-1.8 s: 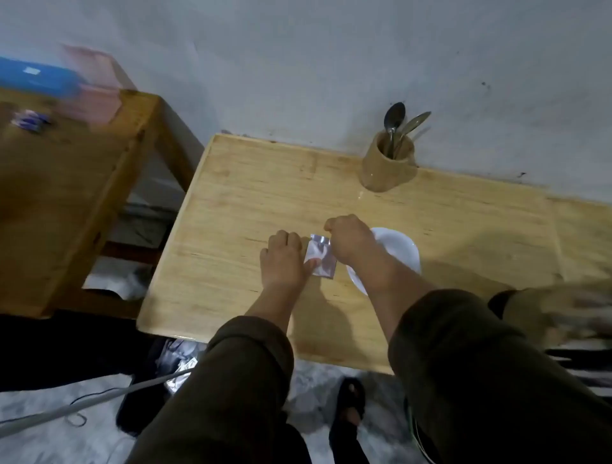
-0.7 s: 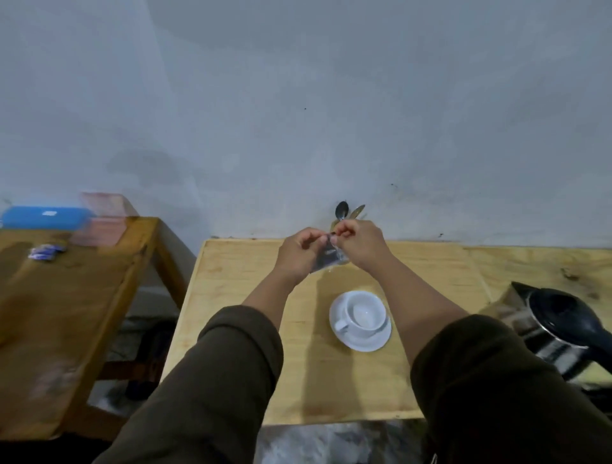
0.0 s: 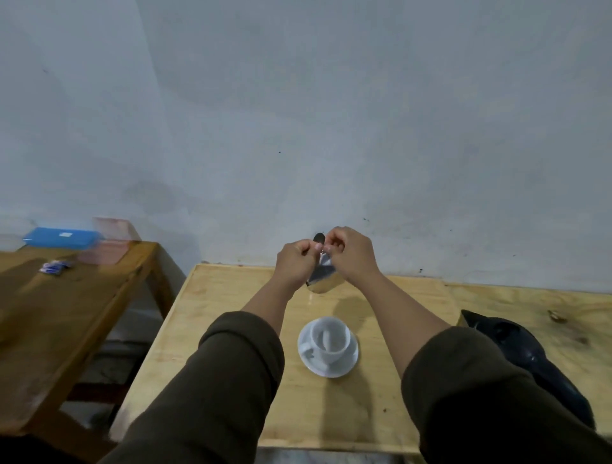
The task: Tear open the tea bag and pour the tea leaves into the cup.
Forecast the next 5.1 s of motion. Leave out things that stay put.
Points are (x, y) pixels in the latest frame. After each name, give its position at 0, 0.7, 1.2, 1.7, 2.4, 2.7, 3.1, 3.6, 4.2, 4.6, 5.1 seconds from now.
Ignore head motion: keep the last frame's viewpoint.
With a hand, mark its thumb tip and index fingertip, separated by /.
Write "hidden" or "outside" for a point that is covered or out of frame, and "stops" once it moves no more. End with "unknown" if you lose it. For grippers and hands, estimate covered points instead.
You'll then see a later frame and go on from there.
silver foil tea sachet: (321, 268) (331, 284) (324, 289) (326, 311) (325, 329) (332, 329) (331, 327) (333, 327) (316, 299) (278, 324) (268, 340)
left hand: (318, 245)/(326, 255) (326, 271)/(337, 269) (322, 273)/(329, 277) (323, 294)/(324, 304) (324, 315)/(318, 326) (326, 302)/(321, 331) (329, 302)/(324, 330) (330, 304)/(328, 328) (303, 308)/(298, 300) (268, 335)/(265, 334) (258, 345)/(256, 348)
right hand: (327, 248)/(327, 250) (342, 272)/(334, 269) (341, 279)/(340, 286) (345, 311)/(344, 314) (335, 334)/(331, 324) (342, 326)/(338, 325) (340, 327)/(344, 335) (341, 331)/(342, 336) (333, 304)/(336, 292) (283, 335)/(282, 329) (285, 344)/(286, 345)

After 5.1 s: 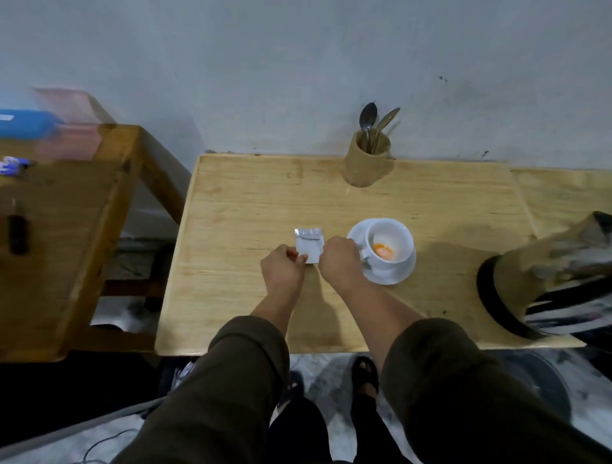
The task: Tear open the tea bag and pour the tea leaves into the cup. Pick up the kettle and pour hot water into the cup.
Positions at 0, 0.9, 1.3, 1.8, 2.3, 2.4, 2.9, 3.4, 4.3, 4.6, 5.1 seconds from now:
steel electric kettle with black handle: (559, 285) (559, 285) (551, 268) (542, 263) (520, 241) (507, 241) (479, 253) (477, 272) (489, 284) (492, 284) (495, 286)
left hand: (301, 253)/(297, 256) (395, 322)/(375, 303) (450, 349)/(422, 334) (444, 348)/(423, 338) (415, 310)/(392, 316) (395, 294)/(376, 308) (360, 248)/(345, 262) (363, 248)/(346, 256) stops
right hand: (332, 252)/(331, 252) (523, 280)/(519, 254) outside outside outside outside (590, 236)/(575, 218) (555, 225)/(550, 210) (552, 231)/(550, 213) (555, 229)/(552, 212) (559, 230)/(555, 213)

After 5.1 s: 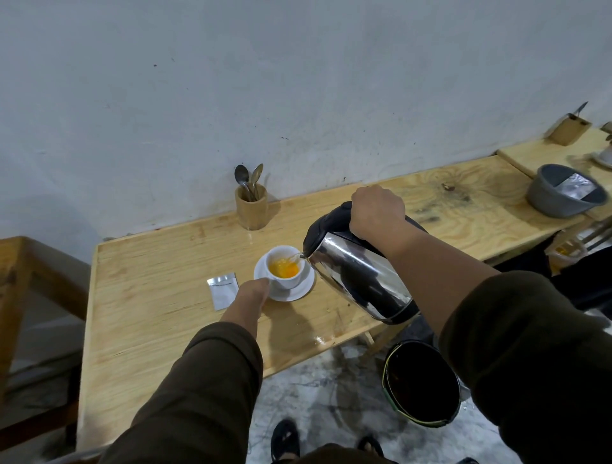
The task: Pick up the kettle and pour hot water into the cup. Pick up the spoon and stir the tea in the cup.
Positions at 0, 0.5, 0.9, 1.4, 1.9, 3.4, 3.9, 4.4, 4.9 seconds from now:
steel electric kettle with black handle: (361, 267) (363, 268) (362, 268) (366, 265) (403, 246) (428, 246) (427, 235) stops
left hand: (269, 278)/(261, 286) (269, 277)/(262, 286) (270, 278)/(262, 287) (264, 273)/(260, 289) (309, 308)/(302, 305) (356, 319)/(342, 315) (338, 312)/(317, 305) (272, 289)/(256, 295) (274, 269)/(255, 286)
right hand: (362, 215)/(360, 205) (363, 213)/(361, 204) (363, 215)/(360, 204) (376, 216)/(373, 208) (443, 227)/(440, 219) (465, 251)/(469, 242) (449, 229)/(451, 207) (326, 240)/(320, 239) (269, 193)/(266, 195)

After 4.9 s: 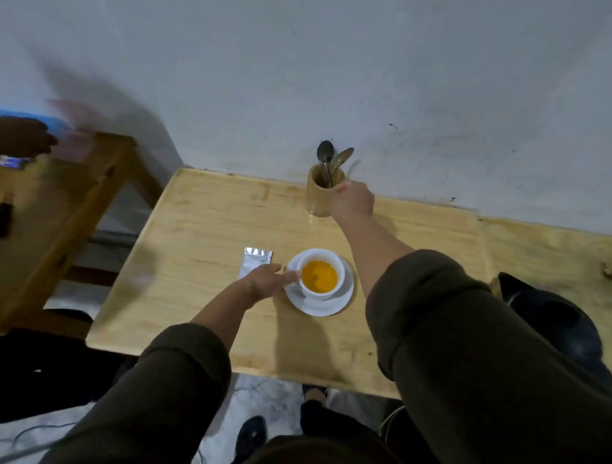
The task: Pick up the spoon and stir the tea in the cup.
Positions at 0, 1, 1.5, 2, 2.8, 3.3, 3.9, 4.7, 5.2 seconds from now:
metal spoon: (335, 166) hidden hidden (339, 159) (337, 239) (323, 275) (334, 272) (329, 269) (319, 266)
left hand: (305, 274)/(285, 276) (301, 276)/(298, 272) (303, 276)/(293, 271) (304, 274)/(289, 270) (299, 280)/(291, 279) (297, 279)/(291, 277) stops

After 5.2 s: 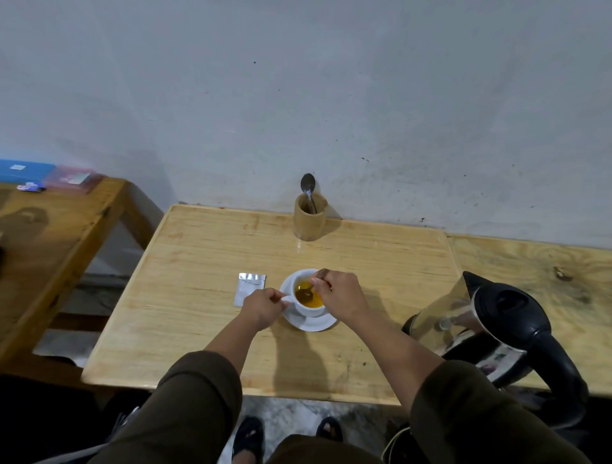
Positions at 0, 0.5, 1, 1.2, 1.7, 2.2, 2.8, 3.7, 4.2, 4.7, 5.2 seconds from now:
metal spoon: (312, 282) (313, 279) (312, 278) (315, 282) (313, 283) (311, 282) (317, 281) (310, 276) (310, 276) (313, 276) (314, 303)
right hand: (315, 278)/(315, 286) (315, 274)/(312, 280) (314, 273)/(310, 278) (313, 273)/(315, 279) (311, 275)/(315, 284) (311, 275)/(313, 286) (314, 270)/(318, 281) (311, 272)/(311, 280) (312, 272)/(309, 277) (315, 269)/(311, 274) (309, 307)/(311, 301)

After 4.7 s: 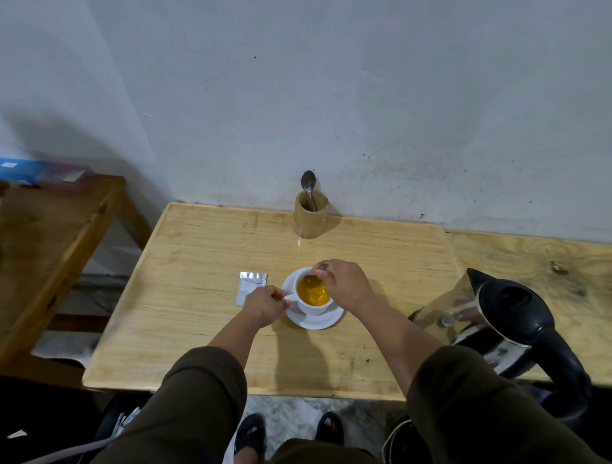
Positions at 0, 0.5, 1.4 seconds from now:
metal spoon: (317, 274) (318, 302) (358, 320)
left hand: (290, 298)/(283, 295) (292, 297)/(285, 292) (291, 312)/(286, 296)
right hand: (318, 267)/(314, 272) (314, 305)/(315, 299) (356, 332)/(358, 328)

